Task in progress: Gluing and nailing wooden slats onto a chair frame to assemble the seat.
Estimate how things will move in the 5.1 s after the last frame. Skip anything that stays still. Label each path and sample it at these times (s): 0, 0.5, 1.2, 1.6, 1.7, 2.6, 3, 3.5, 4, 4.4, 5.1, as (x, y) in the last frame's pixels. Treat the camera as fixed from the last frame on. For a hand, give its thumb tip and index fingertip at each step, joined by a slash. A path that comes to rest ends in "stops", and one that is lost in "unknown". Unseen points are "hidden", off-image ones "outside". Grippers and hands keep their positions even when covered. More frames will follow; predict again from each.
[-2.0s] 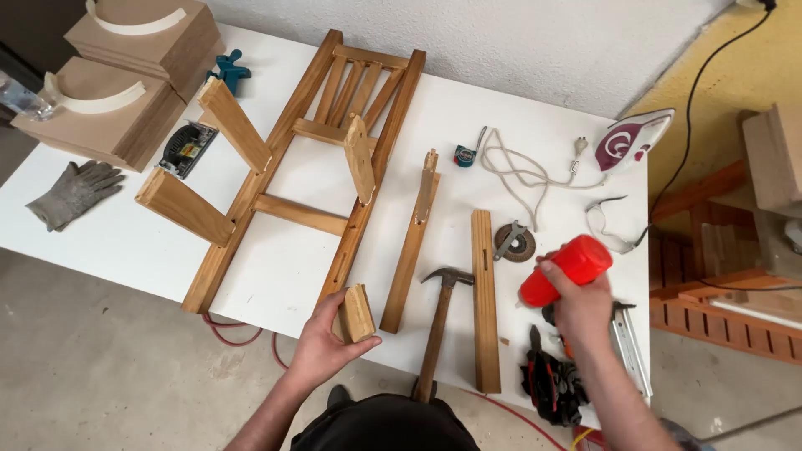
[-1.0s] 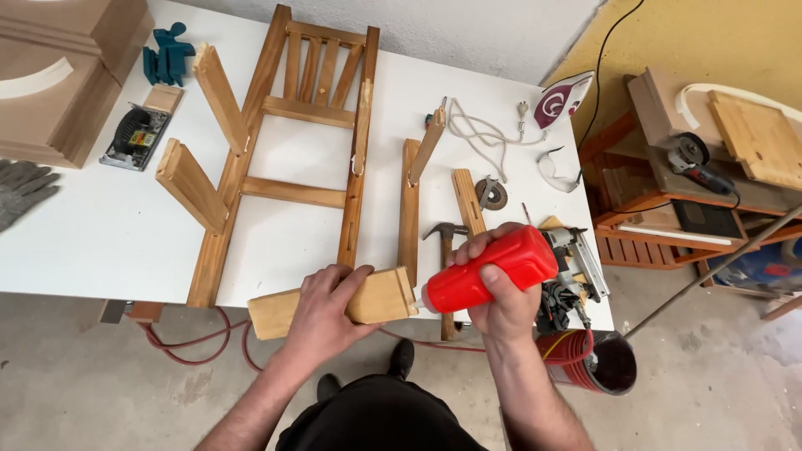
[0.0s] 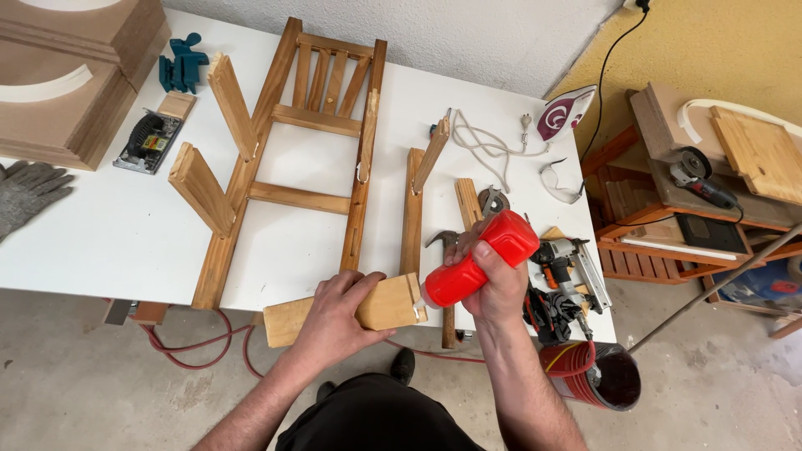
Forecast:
red glue bottle: (481, 261) (477, 249) (476, 252) (478, 256) (476, 257) (474, 261) (474, 263) (513, 266) (512, 213) (503, 210) (515, 201)
short wooden slat: (345, 311) (346, 316) (340, 313) (337, 316) (338, 319) (337, 329) (338, 331) (348, 321) (397, 303) stops
left hand: (387, 337)/(383, 277) (392, 345)/(384, 286) (389, 334)/(377, 278) (386, 336)/(377, 278) (389, 340)/(378, 281) (390, 349)/(381, 291) (390, 348)/(379, 290) (382, 319)/(381, 274) (410, 283)/(426, 279) stops
right hand: (472, 249)/(481, 232) (469, 235)/(477, 220) (468, 239)/(473, 227) (461, 245)/(473, 227) (460, 243)/(472, 226) (463, 247)/(474, 231) (460, 250)/(475, 234) (518, 261)/(532, 229) (526, 193)/(525, 171) (512, 189)/(510, 171) (525, 177)/(526, 168)

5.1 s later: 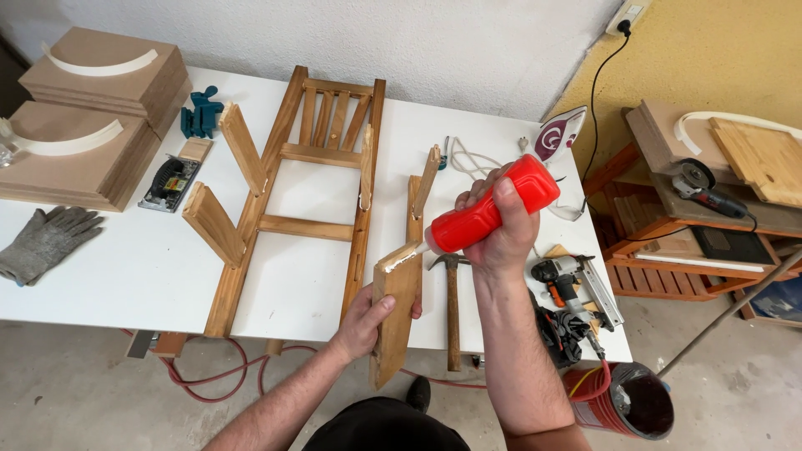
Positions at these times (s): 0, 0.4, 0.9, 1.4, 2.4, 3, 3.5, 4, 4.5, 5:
red glue bottle: (491, 208) (489, 205) (470, 202) (457, 200) (488, 199) (530, 252) (516, 245) stops
short wooden slat: (395, 316) (394, 314) (395, 314) (396, 314) (398, 309) (375, 281) (342, 293) (344, 241) (364, 200) (345, 230)
left hand: (399, 295)/(418, 296) (399, 292)/(420, 293) (404, 288)/(419, 288) (404, 286)/(421, 285) (406, 284)/(422, 284) (385, 298)/(384, 260) (383, 302)/(365, 251) (371, 276)/(376, 255) (342, 286)/(339, 274) (356, 274)/(355, 245)
right hand: (497, 186)/(499, 178) (491, 183)/(496, 176) (465, 182)/(472, 172) (449, 184)/(459, 169) (486, 176)/(493, 171) (550, 243)/(531, 239) (522, 233)/(509, 238) (405, 261)/(406, 229) (360, 222)/(369, 180) (350, 246)/(353, 208)

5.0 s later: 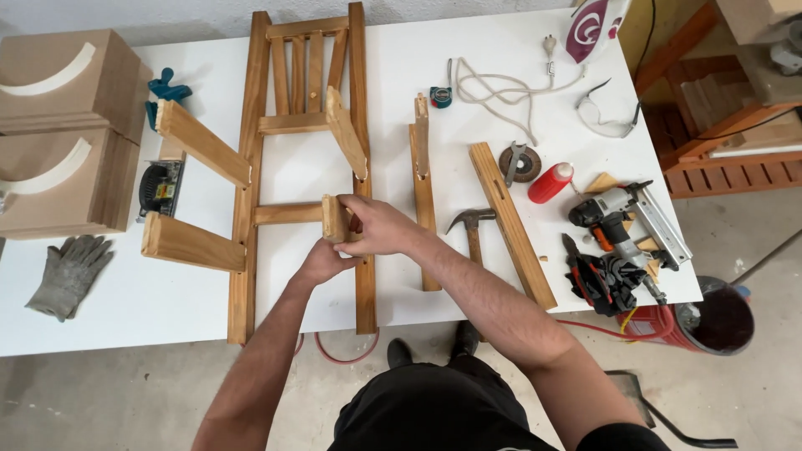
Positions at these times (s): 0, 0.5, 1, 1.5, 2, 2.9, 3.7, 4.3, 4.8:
short wooden slat: (337, 222) (338, 221) (336, 221) (337, 222) (347, 229) (341, 230) (344, 229) (350, 215) (352, 214)
claw hammer: (474, 247) (474, 247) (474, 247) (474, 247) (478, 262) (479, 263) (492, 261) (391, 213) (375, 201)
left hand: (363, 262)/(357, 227) (363, 262)/(360, 234) (365, 263)/(358, 239) (368, 249)/(357, 236) (369, 244)/(364, 212) (366, 243)/(359, 213) (365, 241)/(362, 219) (359, 242)/(351, 209) (357, 243)/(350, 211)
right hand: (338, 249)/(335, 201) (340, 245)/(339, 200) (341, 246)/(339, 201) (346, 243)/(343, 198) (467, 261)/(484, 254) (469, 258)/(484, 254) (481, 260)/(490, 256) (390, 234)/(414, 233) (370, 221)/(399, 225)

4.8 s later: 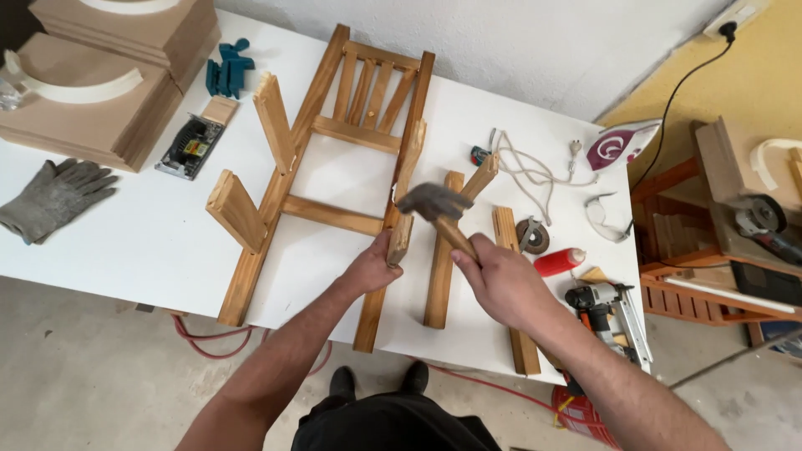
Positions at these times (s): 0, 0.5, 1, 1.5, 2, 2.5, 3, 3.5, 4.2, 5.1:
claw hammer: (457, 238) (448, 245) (450, 245) (466, 247) (457, 248) (448, 263) (454, 232) (454, 253) (535, 385) (475, 287)
left hand: (399, 267)/(396, 235) (401, 267)/(394, 232) (399, 267)/(394, 235) (417, 264)/(397, 211) (406, 249)/(403, 223) (406, 250)/(403, 227) (407, 248)/(404, 224) (407, 250)/(404, 225) (364, 280)/(339, 245) (333, 411)/(325, 413)
right hand: (455, 256)/(470, 265) (452, 259)/(464, 271) (450, 260)/(463, 270) (462, 263)/(472, 274) (458, 262)/(470, 274) (447, 275)/(464, 280) (450, 249)/(467, 255) (450, 267)/(469, 276) (530, 385)/(536, 369) (470, 287)/(480, 269)

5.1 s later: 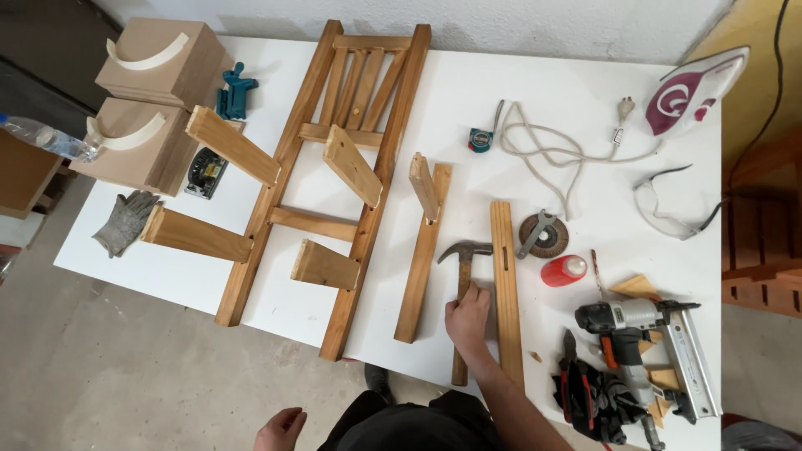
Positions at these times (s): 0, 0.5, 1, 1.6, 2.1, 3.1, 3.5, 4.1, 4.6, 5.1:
red glue bottle: (563, 271) (563, 271) (563, 271) (563, 271) (563, 271) (563, 271) (563, 271) (568, 266) (584, 280) (574, 288)
short wooden slat: (326, 266) (326, 266) (337, 257) (363, 248) (348, 247) stops
wooden chair back frame: (328, 185) (328, 185) (327, 181) (334, 173) stops
wooden leg with mortise slot: (506, 294) (506, 294) (506, 294) (506, 294) (506, 294) (510, 297) (514, 305) (525, 304) stops
wooden leg with attached slat: (424, 251) (424, 251) (424, 251) (424, 251) (424, 251) (424, 251) (424, 251) (419, 270) (421, 283) (415, 289)
left hand: (303, 414)/(301, 414) (237, 315)/(213, 292) (242, 305)/(236, 279) (247, 301)/(240, 273) (270, 349)/(264, 348) (368, 358)/(362, 364) (396, 330)/(391, 313) (421, 315)/(404, 284) (426, 322)/(404, 292) (419, 328)/(402, 295)
right hand: (457, 301)/(471, 281) (399, 330)/(411, 324) (317, 338)/(352, 318) (328, 331)/(363, 317) (323, 341)/(307, 350) (496, 321)/(522, 312) (503, 327)/(528, 321) (543, 277)/(580, 265) (574, 287)/(577, 280) (598, 288)/(594, 254)

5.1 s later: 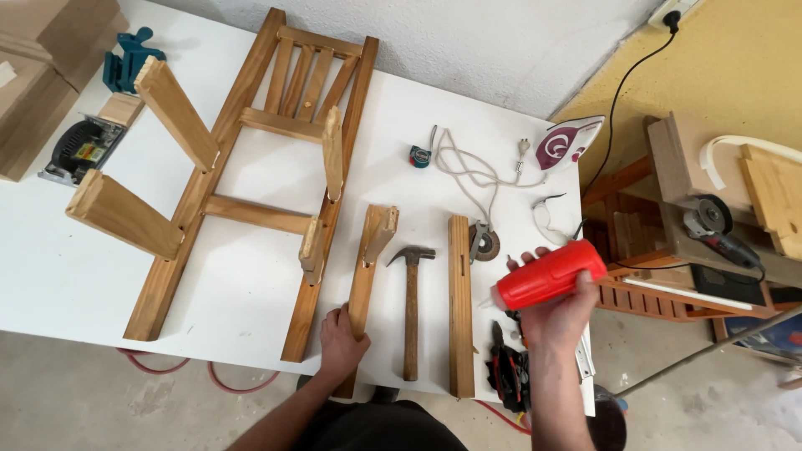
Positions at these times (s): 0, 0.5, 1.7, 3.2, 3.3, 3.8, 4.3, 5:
red glue bottle: (549, 276) (541, 300) (460, 172) (453, 169) (455, 172) (457, 175) (465, 174) (467, 166)
left hand: (364, 336)/(345, 303) (393, 257)/(358, 216) (431, 238)/(425, 199) stops
right hand: (583, 270)/(564, 248) (504, 306)/(536, 266) (431, 169)/(456, 146) (423, 173)/(443, 134) (425, 174)/(446, 138) (429, 175)/(452, 147) (441, 169)/(462, 144) (445, 160)/(469, 136)

